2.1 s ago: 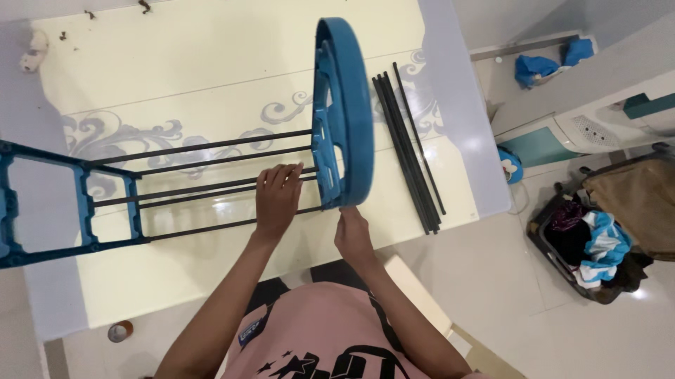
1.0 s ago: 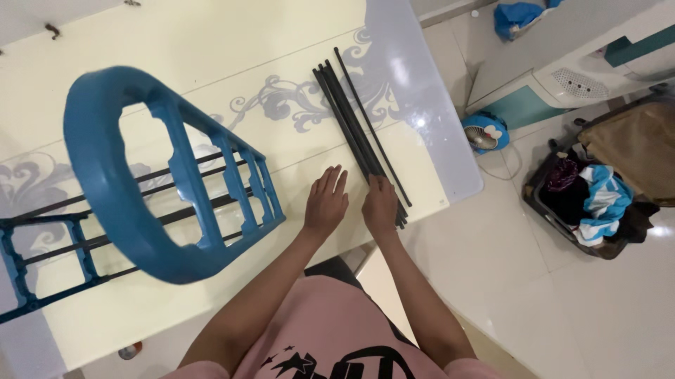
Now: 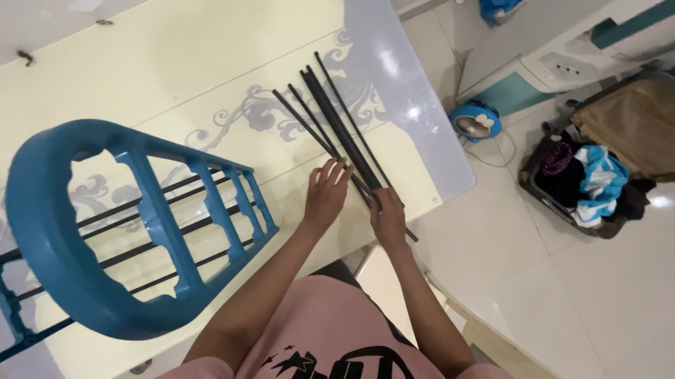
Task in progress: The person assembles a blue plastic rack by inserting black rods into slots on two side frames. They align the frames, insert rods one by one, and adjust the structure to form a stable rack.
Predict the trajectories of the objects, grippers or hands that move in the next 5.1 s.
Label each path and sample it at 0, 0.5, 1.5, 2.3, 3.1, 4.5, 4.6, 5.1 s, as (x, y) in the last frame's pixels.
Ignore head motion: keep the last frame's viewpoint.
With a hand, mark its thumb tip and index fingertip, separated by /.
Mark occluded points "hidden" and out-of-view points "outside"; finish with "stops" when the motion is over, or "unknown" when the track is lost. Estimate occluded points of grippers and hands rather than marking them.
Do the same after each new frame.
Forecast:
black rod: (346, 165) (385, 206) (359, 268) (191, 305) (118, 322) (183, 258) (180, 259) (175, 266)
left hand: (345, 186)/(351, 166) (380, 211)/(378, 203) (304, 309)/(302, 303) outside outside outside outside outside
right hand: (373, 199)/(374, 194) (405, 220)/(410, 212) (386, 303)/(388, 303) (170, 369)/(171, 363) outside/(89, 374) (87, 330)/(64, 329) (85, 330)/(57, 331) (78, 336)/(48, 339)

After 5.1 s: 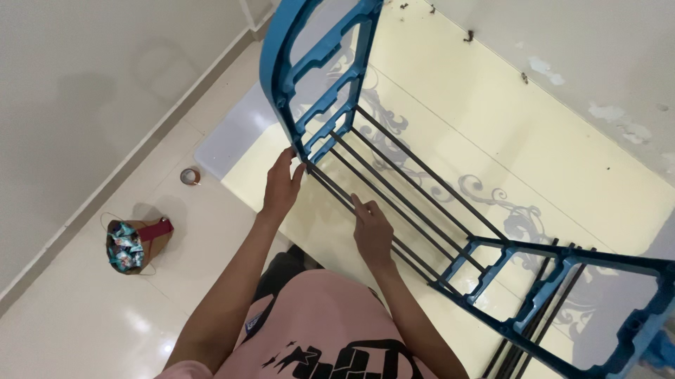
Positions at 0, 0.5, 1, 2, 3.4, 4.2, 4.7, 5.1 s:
black rod: (382, 227) (382, 230) (383, 231) (397, 235) (424, 257) (435, 260) stops
left hand: (304, 164)/(297, 148) (302, 161)/(299, 153) (303, 163)/(301, 152) (319, 179)/(321, 175) (460, 292)/(471, 289) (465, 292)/(470, 291) (466, 291)/(473, 291) (469, 297)/(474, 296)
right hand: (358, 212)/(352, 196) (359, 212)/(352, 195) (359, 213)/(351, 194) (373, 217)/(376, 201) (500, 326)/(510, 329) (513, 330)/(521, 329) (512, 328)/(516, 328) (511, 331)/(515, 332)

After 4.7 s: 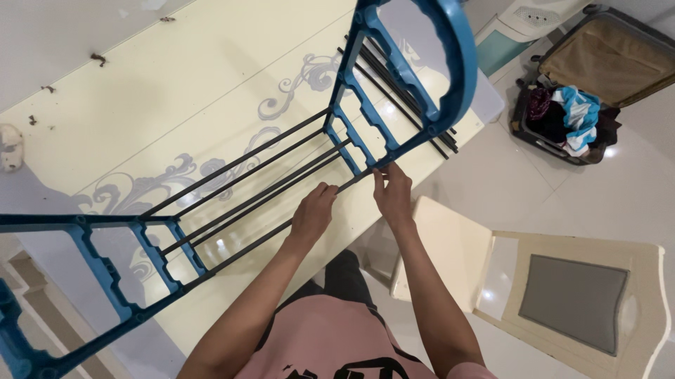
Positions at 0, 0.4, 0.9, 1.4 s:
black rod: (289, 224) (293, 221) (291, 216) (302, 203)
left hand: (333, 197)/(336, 190) (340, 195)/(341, 190) (351, 182)/(348, 179) (400, 176)/(400, 167)
right hand: (376, 169)/(378, 164) (380, 169)/(382, 165) (377, 167)/(380, 160) (403, 156)/(400, 143)

